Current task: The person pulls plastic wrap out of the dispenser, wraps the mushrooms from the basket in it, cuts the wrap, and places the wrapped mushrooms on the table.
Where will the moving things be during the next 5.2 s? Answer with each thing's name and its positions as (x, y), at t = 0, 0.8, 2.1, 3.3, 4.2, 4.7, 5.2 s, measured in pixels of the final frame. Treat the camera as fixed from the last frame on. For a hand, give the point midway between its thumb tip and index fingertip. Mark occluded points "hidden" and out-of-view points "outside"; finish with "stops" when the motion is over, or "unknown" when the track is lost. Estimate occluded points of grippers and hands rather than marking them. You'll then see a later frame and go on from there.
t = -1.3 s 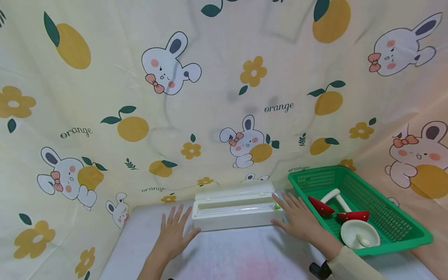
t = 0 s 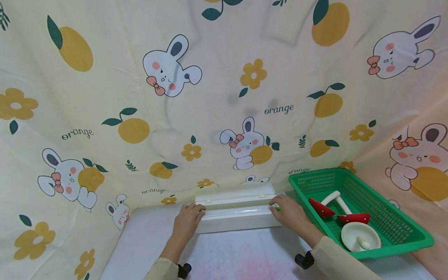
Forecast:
clear plastic wrap sheet: (237, 211) (237, 210) (237, 205) (236, 196) (236, 191) (235, 189) (235, 185)
left hand: (209, 212) (207, 210) (206, 202) (203, 188) (200, 177) (198, 172) (197, 166)
right hand: (273, 207) (275, 207) (275, 194) (277, 180) (277, 168) (279, 162) (280, 155)

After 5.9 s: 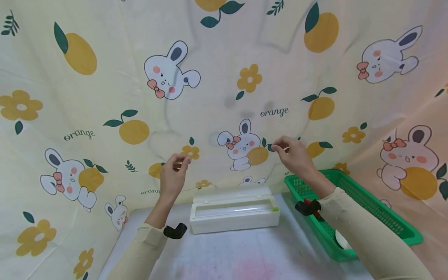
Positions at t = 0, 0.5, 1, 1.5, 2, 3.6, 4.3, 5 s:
clear plastic wrap sheet: (232, 183) (232, 184) (233, 192) (234, 206) (234, 225) (242, 253) (243, 253) (248, 258)
left hand: (193, 159) (191, 161) (188, 179) (184, 199) (185, 221) unknown
right hand: (277, 147) (277, 149) (284, 170) (286, 202) (286, 235) outside outside (326, 234)

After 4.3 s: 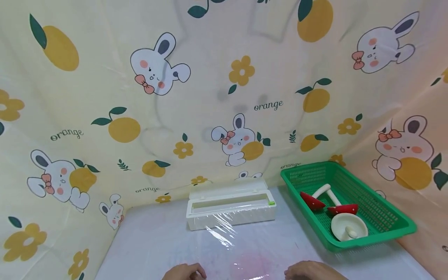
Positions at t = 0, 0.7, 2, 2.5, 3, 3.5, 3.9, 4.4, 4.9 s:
red-capped toy mushroom with white stem: (350, 229) (350, 229) (346, 228) (342, 221) (334, 202) (295, 209) (258, 233) (234, 246) (229, 248)
clear plastic wrap sheet: (239, 249) (244, 253) (241, 253) (241, 252) (242, 252) (241, 252) (239, 254) (239, 259) (239, 259)
right hand: outside (321, 228) (346, 226) (353, 215) (350, 201) (315, 207) (280, 226) (256, 238) (249, 241)

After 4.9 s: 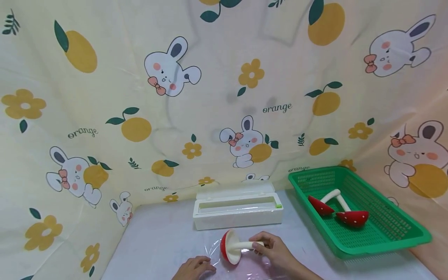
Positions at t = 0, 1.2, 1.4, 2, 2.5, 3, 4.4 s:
clear plastic wrap sheet: (244, 261) (244, 263) (244, 264) (248, 259) (249, 255) (253, 254) (248, 249)
left hand: outside outside outside (226, 250) (231, 243) (232, 240) (234, 234)
right hand: (255, 243) (261, 248) (262, 248) (263, 248) (268, 253) outside (265, 235)

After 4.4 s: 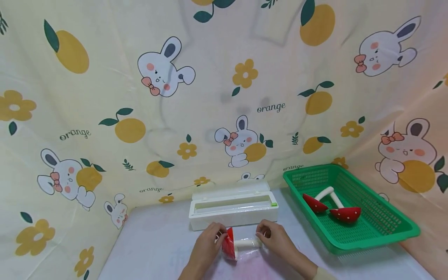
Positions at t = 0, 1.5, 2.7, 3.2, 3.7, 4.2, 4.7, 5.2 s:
red-capped toy mushroom with white stem: (236, 244) (237, 231) (238, 214) (237, 209) (233, 200) (231, 189) (229, 181) (229, 176)
clear plastic wrap sheet: (244, 247) (243, 232) (244, 216) (243, 213) (240, 204) (238, 196) (237, 189) (237, 185)
left hand: (231, 233) (230, 234) (233, 214) (232, 211) (228, 203) (225, 192) (224, 184) (224, 179)
right hand: (261, 234) (260, 230) (256, 216) (256, 209) (254, 199) (251, 187) (251, 179) (251, 173)

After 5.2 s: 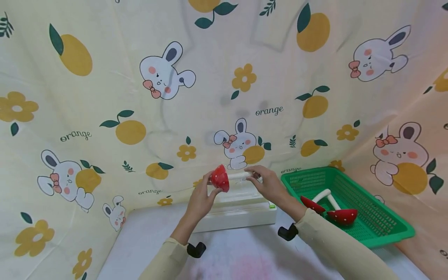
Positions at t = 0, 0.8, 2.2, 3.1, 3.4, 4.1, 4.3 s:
red-capped toy mushroom with white stem: (227, 178) (227, 171) (228, 203) (227, 201) (226, 195) (226, 186) (226, 184)
clear plastic wrap sheet: (236, 187) (237, 181) (235, 205) (234, 203) (234, 197) (234, 190) (234, 188)
left hand: (223, 180) (222, 175) (221, 201) (221, 206) (221, 199) (221, 190) (220, 188)
right hand: (250, 175) (251, 170) (248, 206) (248, 201) (248, 194) (248, 183) (248, 181)

